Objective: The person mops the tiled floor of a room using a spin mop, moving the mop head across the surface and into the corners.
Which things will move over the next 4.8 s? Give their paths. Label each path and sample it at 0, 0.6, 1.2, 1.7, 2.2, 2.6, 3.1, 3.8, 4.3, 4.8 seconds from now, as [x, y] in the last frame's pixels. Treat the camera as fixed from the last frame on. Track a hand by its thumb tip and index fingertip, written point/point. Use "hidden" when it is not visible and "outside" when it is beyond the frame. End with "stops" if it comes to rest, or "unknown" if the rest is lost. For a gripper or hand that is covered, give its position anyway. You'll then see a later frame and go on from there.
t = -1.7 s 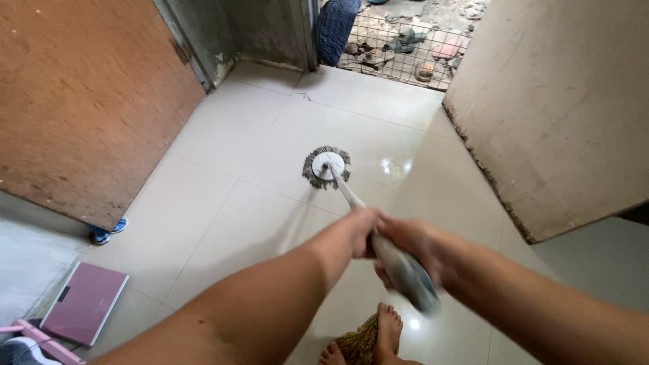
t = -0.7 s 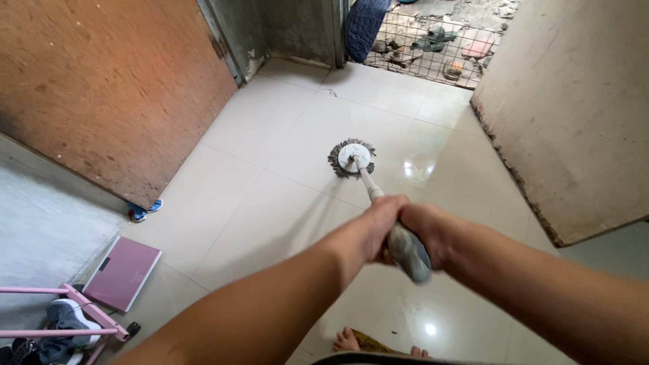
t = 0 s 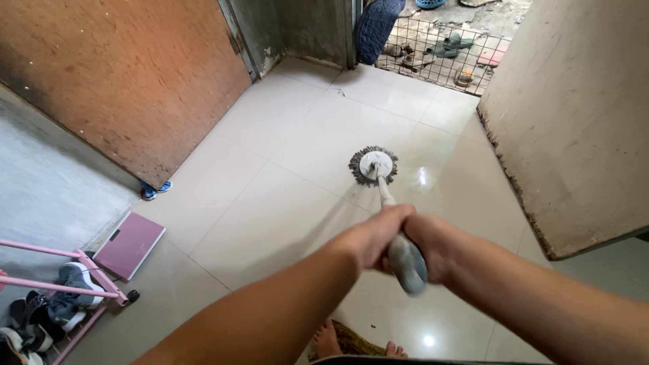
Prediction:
spin mop with grey handle: [387, 201] [370, 174] [356, 128] [372, 72] [370, 33] [382, 14] outside outside [413, 9] [425, 54]
left hand: [412, 210]/[411, 230] [388, 185]/[391, 202] [378, 141]/[378, 155] [392, 80]/[390, 93] [387, 41]/[386, 55] [399, 21]/[399, 29] outside/[422, 5] outside [418, 19]/[420, 30] [436, 63]/[435, 73]
right hand: [394, 219]/[375, 235] [371, 192]/[354, 209] [360, 138]/[344, 156] [380, 88]/[362, 99] [374, 45]/[362, 52] [393, 30]/[378, 37] [414, 0]/[402, 10] [399, 7]/[384, 5] [410, 23]/[390, 30] [423, 70]/[409, 72]

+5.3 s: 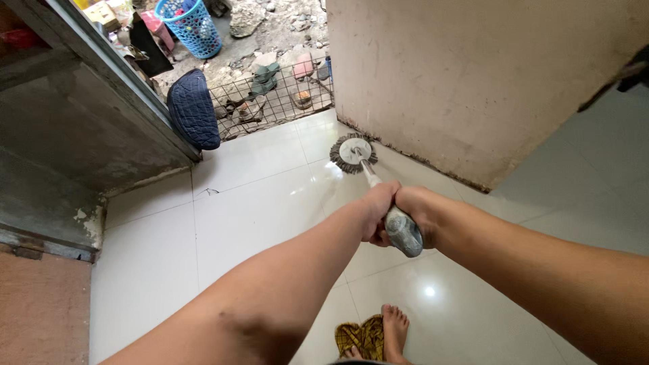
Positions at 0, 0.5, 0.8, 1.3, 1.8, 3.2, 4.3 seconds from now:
spin mop with grey handle: [374, 181] [420, 225] [489, 281] [576, 331] [585, 339] outside outside
beige and brown wooden door: [467, 81] [467, 81] [467, 81] [467, 81] [467, 81] [467, 81] outside
left hand: [400, 189]/[402, 212] [455, 241]/[456, 267] [534, 309]/[541, 333] [630, 357]/outside [641, 364]/outside outside outside
right hand: [392, 198]/[380, 216] [435, 247]/[423, 270] [510, 307]/[508, 343] [602, 364]/outside [604, 360]/outside outside outside

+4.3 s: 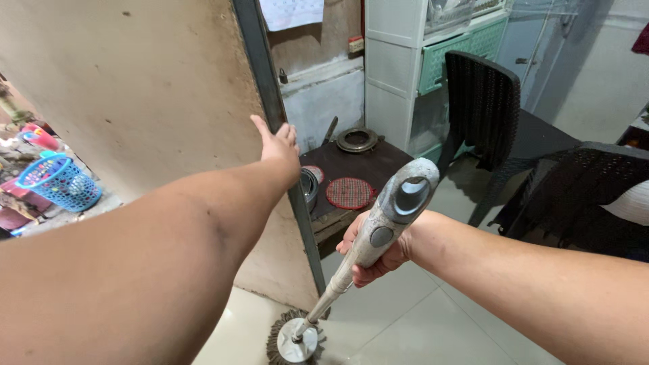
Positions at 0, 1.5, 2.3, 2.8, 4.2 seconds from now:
spin mop with grey handle: [350, 266] [411, 364] outside [231, 363] outside
beige and brown wooden door: [167, 112] [142, 196] [34, 244] outside outside
left hand: [292, 170]/[296, 147] [238, 288]/[237, 268] outside [226, 359]/outside outside
right hand: [344, 251]/[346, 254] [403, 341]/[393, 355] outside outside outside

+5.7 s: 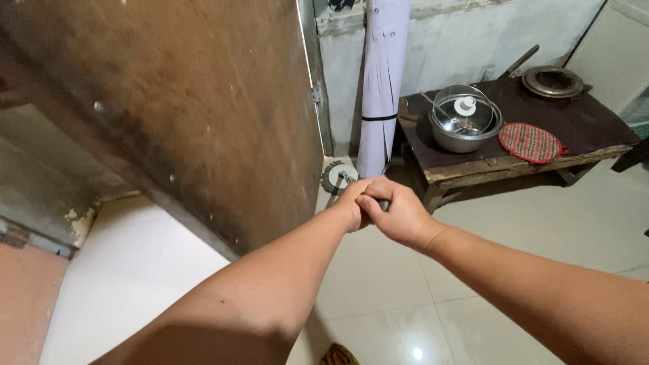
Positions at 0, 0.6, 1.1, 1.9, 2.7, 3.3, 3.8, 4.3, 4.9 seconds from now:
spin mop with grey handle: [351, 184] [313, 152] [301, 147] [340, 150] [335, 153] [335, 152] [329, 149] [323, 150] [324, 154]
left hand: [383, 175]/[385, 182] [345, 159]/[351, 159] [339, 152]/[344, 160] [377, 188]/[380, 178] [365, 184]/[375, 174] [366, 160]/[372, 162] [362, 160]/[371, 163] [363, 177]/[369, 173] [360, 189]/[366, 186]
right hand: [362, 199]/[363, 200] [312, 166]/[316, 169] [305, 171]/[310, 175] [354, 170]/[357, 174] [338, 169]/[343, 174] [334, 164]/[338, 168] [333, 167]/[337, 172] [334, 166]/[340, 170] [330, 181]/[334, 184]

